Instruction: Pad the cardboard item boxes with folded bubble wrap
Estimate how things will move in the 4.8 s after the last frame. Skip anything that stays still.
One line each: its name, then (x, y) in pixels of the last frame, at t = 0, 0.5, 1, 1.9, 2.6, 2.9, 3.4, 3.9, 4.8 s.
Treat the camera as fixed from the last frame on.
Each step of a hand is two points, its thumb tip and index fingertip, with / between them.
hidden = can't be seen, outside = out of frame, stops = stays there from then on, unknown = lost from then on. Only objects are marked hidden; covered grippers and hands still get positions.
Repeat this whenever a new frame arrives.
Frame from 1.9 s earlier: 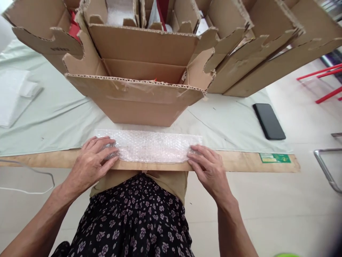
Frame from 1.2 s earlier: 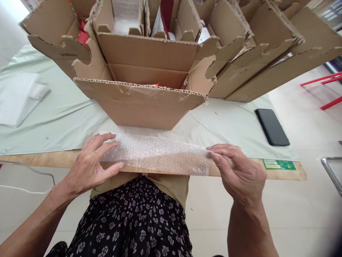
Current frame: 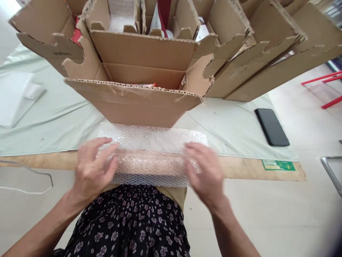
clear bubble wrap sheet: (152, 156) (151, 156) (149, 167) (149, 155) (93, 150) (80, 158) (83, 128) (83, 137) (90, 141)
left hand: (114, 153)/(118, 142) (119, 175)/(124, 158) (90, 176)/(99, 172) (100, 152)/(97, 155) (85, 108)/(83, 95) (78, 151)/(88, 137) (74, 145)/(76, 132) (79, 164)/(82, 156) (80, 148)/(81, 139)
right hand: (183, 156)/(178, 148) (207, 183)/(214, 168) (207, 180)/(201, 178) (195, 154)/(199, 157) (103, 195)/(98, 180) (80, 205)/(76, 190) (96, 145)/(95, 133) (99, 152)/(95, 154) (99, 154)/(94, 145)

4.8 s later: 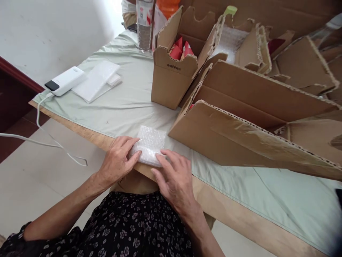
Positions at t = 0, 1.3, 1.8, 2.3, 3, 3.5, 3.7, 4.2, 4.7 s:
clear bubble wrap sheet: (149, 146) hidden (261, 126) (260, 128) (258, 167) (269, 183) (236, 166) (198, 155) (144, 52)
open cardboard box with snack packets: (248, 124) (248, 124) (242, 129) (247, 126) (233, 176) (250, 188) (219, 166) (184, 158) (130, 53)
left hand: (139, 148)/(140, 139) (194, 140)/(229, 95) (198, 136)/(232, 109) (178, 133)/(174, 98) (189, 181)/(180, 148) (199, 178)/(191, 151) (178, 151)/(170, 130) (154, 141)/(148, 125) unknown

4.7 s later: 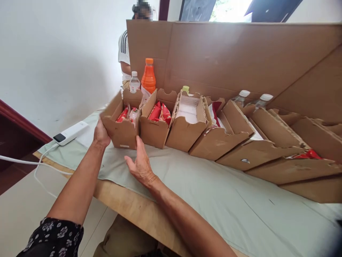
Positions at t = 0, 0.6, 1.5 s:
open cardboard box with snack packets: (123, 120) (128, 111) (131, 118)
right hand: (127, 158)/(136, 136) (136, 164)/(133, 152) unknown

